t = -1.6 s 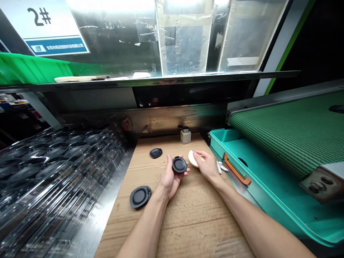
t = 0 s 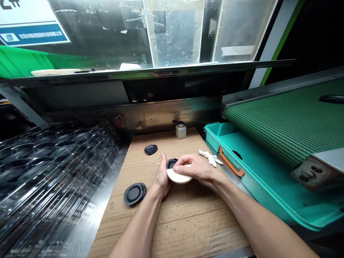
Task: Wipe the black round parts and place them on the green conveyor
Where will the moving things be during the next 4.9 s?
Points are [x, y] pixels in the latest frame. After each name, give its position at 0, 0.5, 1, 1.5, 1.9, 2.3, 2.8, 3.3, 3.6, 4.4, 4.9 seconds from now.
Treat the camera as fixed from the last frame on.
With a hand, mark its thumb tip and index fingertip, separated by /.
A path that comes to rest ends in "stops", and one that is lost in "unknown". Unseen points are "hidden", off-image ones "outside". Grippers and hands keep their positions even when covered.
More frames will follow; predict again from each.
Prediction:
white half-round wiping pad: [178, 176] [179, 176] [186, 162] [181, 163] [178, 162] [190, 157] [188, 162] [187, 161] [185, 161] hidden hidden
black round plastic part: [172, 165] [173, 165] [165, 162] [169, 164] [168, 164] [168, 163] [166, 163] [175, 166] [177, 165] [196, 164] [197, 166]
left hand: [166, 153]/[176, 168] [167, 153]/[179, 166] [162, 156]/[172, 156] [161, 153]/[176, 159] unknown
right hand: [177, 170]/[176, 170] [178, 170]/[176, 172] [186, 155]/[186, 157] [180, 156]/[180, 158] [177, 157]/[180, 160] [188, 150]/[191, 155] [189, 155]/[192, 158] [189, 155]/[191, 159] [189, 155]/[192, 158] [191, 157]/[192, 158] [192, 157]/[193, 159]

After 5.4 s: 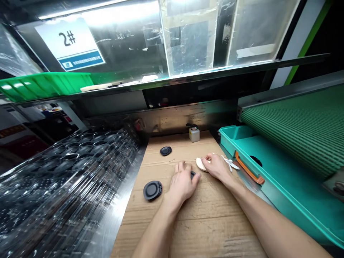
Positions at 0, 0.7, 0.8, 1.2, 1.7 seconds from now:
black round plastic part: [192, 175] [150, 190] [151, 190] [157, 190] hidden
left hand: [199, 177]/[196, 168] [156, 191]/[149, 180] [157, 193]/[151, 181] [163, 198]/[164, 184] [195, 203]/[197, 197]
right hand: [203, 157]/[206, 162] [205, 157]/[206, 162] [205, 158]/[206, 161] [202, 161]/[204, 163] outside

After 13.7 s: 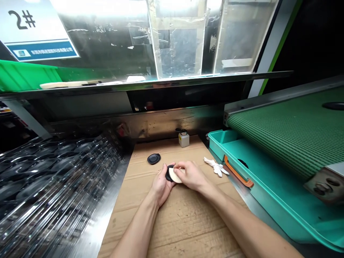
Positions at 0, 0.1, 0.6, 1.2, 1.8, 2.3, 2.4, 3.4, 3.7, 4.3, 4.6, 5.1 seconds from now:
white half-round wiping pad: [175, 176] [174, 181] [177, 164] [179, 162] [170, 171] [175, 163] [174, 165] [179, 163] [173, 174] [171, 178] [176, 174] [175, 168]
right hand: [176, 172]/[173, 175] [178, 173]/[175, 176] [174, 169]/[173, 163] [179, 163]/[180, 159] [172, 167]/[174, 164] [175, 163]/[179, 162] [175, 165]/[178, 162] [179, 167]/[177, 158] [175, 176]/[171, 171] [176, 182]/[177, 185] [176, 182]/[176, 183] [175, 180]/[173, 179]

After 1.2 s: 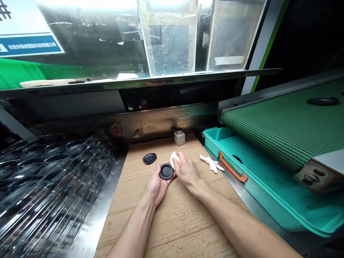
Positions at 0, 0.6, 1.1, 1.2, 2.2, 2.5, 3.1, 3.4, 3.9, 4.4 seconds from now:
white half-round wiping pad: [175, 160] [166, 169] [171, 162] [170, 164] [175, 161] [169, 172] [167, 177] [172, 172] [171, 166] [170, 162]
right hand: [175, 161]/[176, 157] [168, 165]/[170, 162] [171, 162]/[175, 160] [171, 163]/[174, 160] [175, 165]/[174, 156] [171, 174]/[167, 170] [172, 180]/[174, 183] [173, 180]/[172, 181] [171, 178]/[169, 177] [165, 175]/[162, 167]

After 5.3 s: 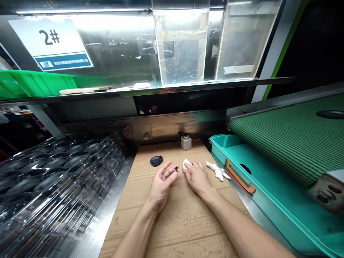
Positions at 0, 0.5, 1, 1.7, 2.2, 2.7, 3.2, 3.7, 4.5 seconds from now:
white half-round wiping pad: [187, 164] [187, 164] [186, 166] [187, 164] [189, 162] [188, 163] [188, 164] [187, 165] [175, 168]
black round plastic part: [173, 170] [180, 178] [168, 185] [155, 159] [157, 155] stops
black round plastic part: [246, 169] [246, 169] [246, 169] [246, 169] [246, 169] [236, 152] [225, 134] [168, 170] [169, 174]
left hand: [176, 175]/[171, 162] [188, 185]/[172, 159] [172, 178]/[165, 176] [159, 163]/[153, 151] [165, 157]/[158, 146] [266, 170]/[260, 164] [229, 140]/[226, 131] [163, 170]/[166, 163] [162, 168]/[168, 167]

